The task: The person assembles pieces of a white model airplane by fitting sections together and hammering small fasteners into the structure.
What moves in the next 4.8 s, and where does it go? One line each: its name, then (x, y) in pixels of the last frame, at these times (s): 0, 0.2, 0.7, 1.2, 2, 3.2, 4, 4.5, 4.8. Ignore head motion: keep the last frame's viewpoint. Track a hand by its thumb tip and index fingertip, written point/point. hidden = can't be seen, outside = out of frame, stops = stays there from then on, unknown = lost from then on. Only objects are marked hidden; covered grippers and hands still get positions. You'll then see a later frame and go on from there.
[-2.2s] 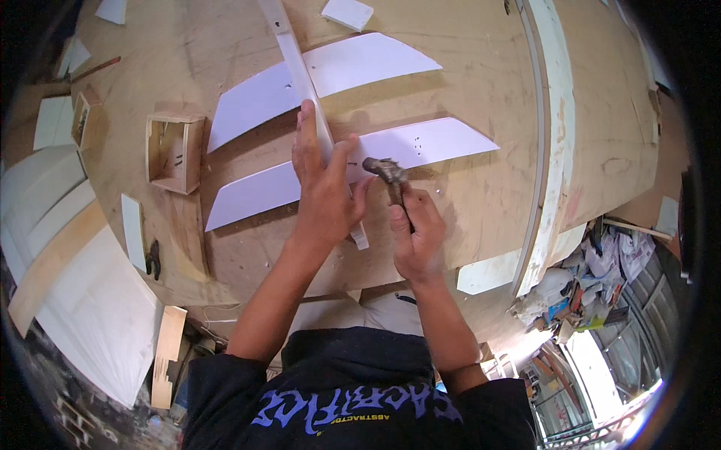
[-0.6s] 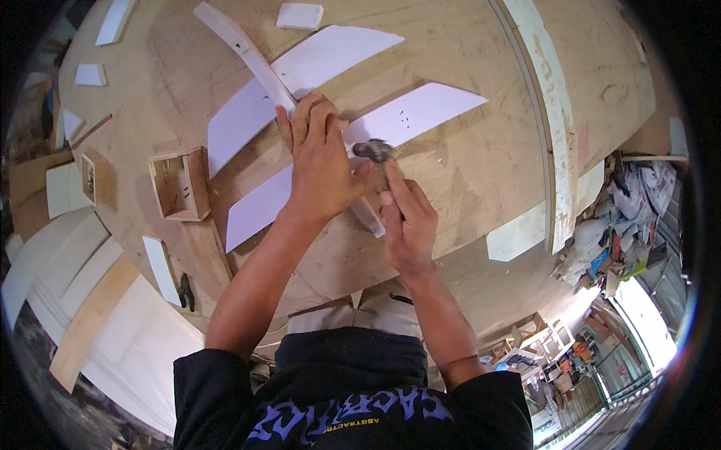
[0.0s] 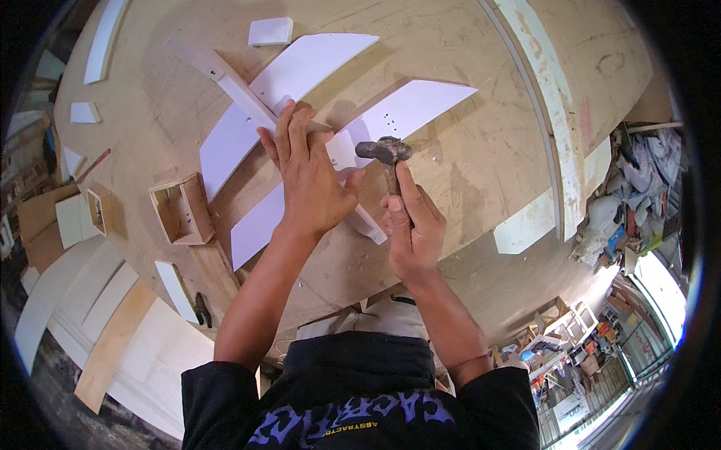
small hammer with wooden handle: (391, 173) (383, 179) (359, 180) (357, 183) (360, 177) (358, 175) (451, 203) (470, 191) (453, 174)
left hand: (352, 168)/(334, 135) (349, 172)/(329, 138) (348, 172)/(329, 137) (342, 174)/(325, 140) (341, 174)/(327, 138) (341, 173)/(323, 138) (304, 140)/(273, 133) (299, 142)/(270, 138) (304, 137)/(273, 145)
right hand: (391, 199)/(392, 166) (384, 206)/(383, 168) (367, 207)/(359, 168) (369, 208)/(359, 169) (371, 196)/(362, 159) (374, 195)/(365, 158) (451, 216)/(455, 183) (468, 207)/(474, 176) (451, 194)/(451, 160)

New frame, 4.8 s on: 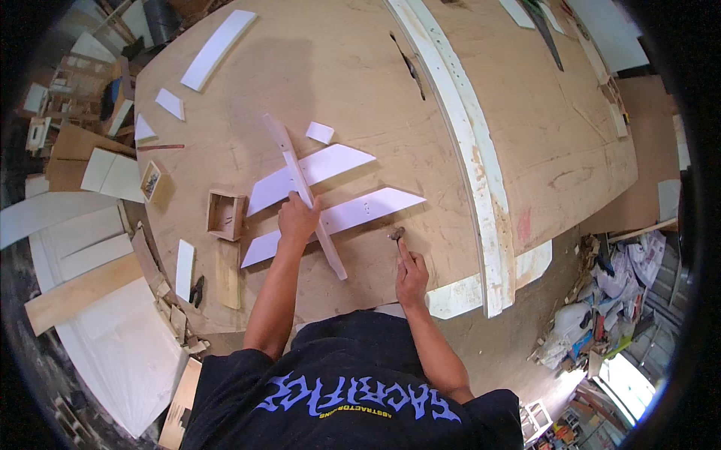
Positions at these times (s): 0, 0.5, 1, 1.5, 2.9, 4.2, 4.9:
white model airplane: (306, 198) (308, 190) (275, 187) (221, 238) (262, 279) (326, 233) (322, 232)
left hand: (317, 200)/(296, 197) (319, 193)/(306, 200) (282, 179)/(275, 194) (203, 243)/(214, 222) (268, 316)/(277, 297) (337, 282)/(335, 284) (346, 260)/(339, 270)
right hand: (399, 262)/(402, 239) (326, 250)/(334, 235) (303, 256)/(311, 228) (274, 291)/(274, 270) (331, 309)/(325, 302) (379, 262)/(379, 250) (377, 262)/(376, 251)

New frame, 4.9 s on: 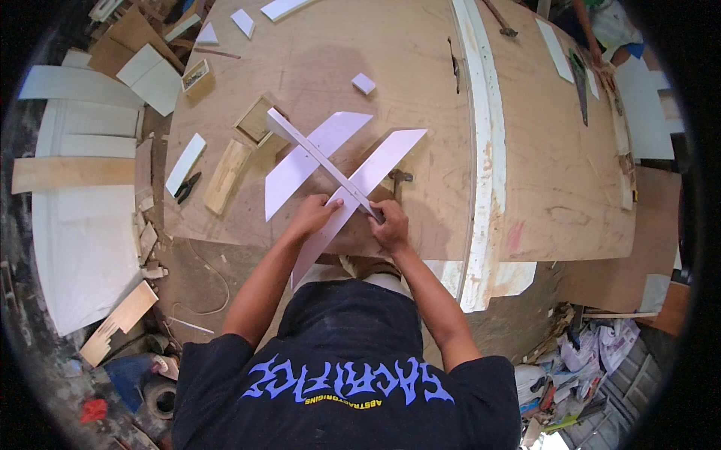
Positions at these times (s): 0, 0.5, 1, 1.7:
small hammer with wooden handle: (398, 191) (398, 191) (377, 205) (371, 203)
left hand: (343, 202)/(331, 213) (350, 194)/(336, 207) (353, 194)/(336, 207) (356, 195)/(338, 208)
right hand: (370, 218)/(373, 205) (396, 203)/(409, 190) (379, 214)/(379, 194) (375, 211)/(375, 192)

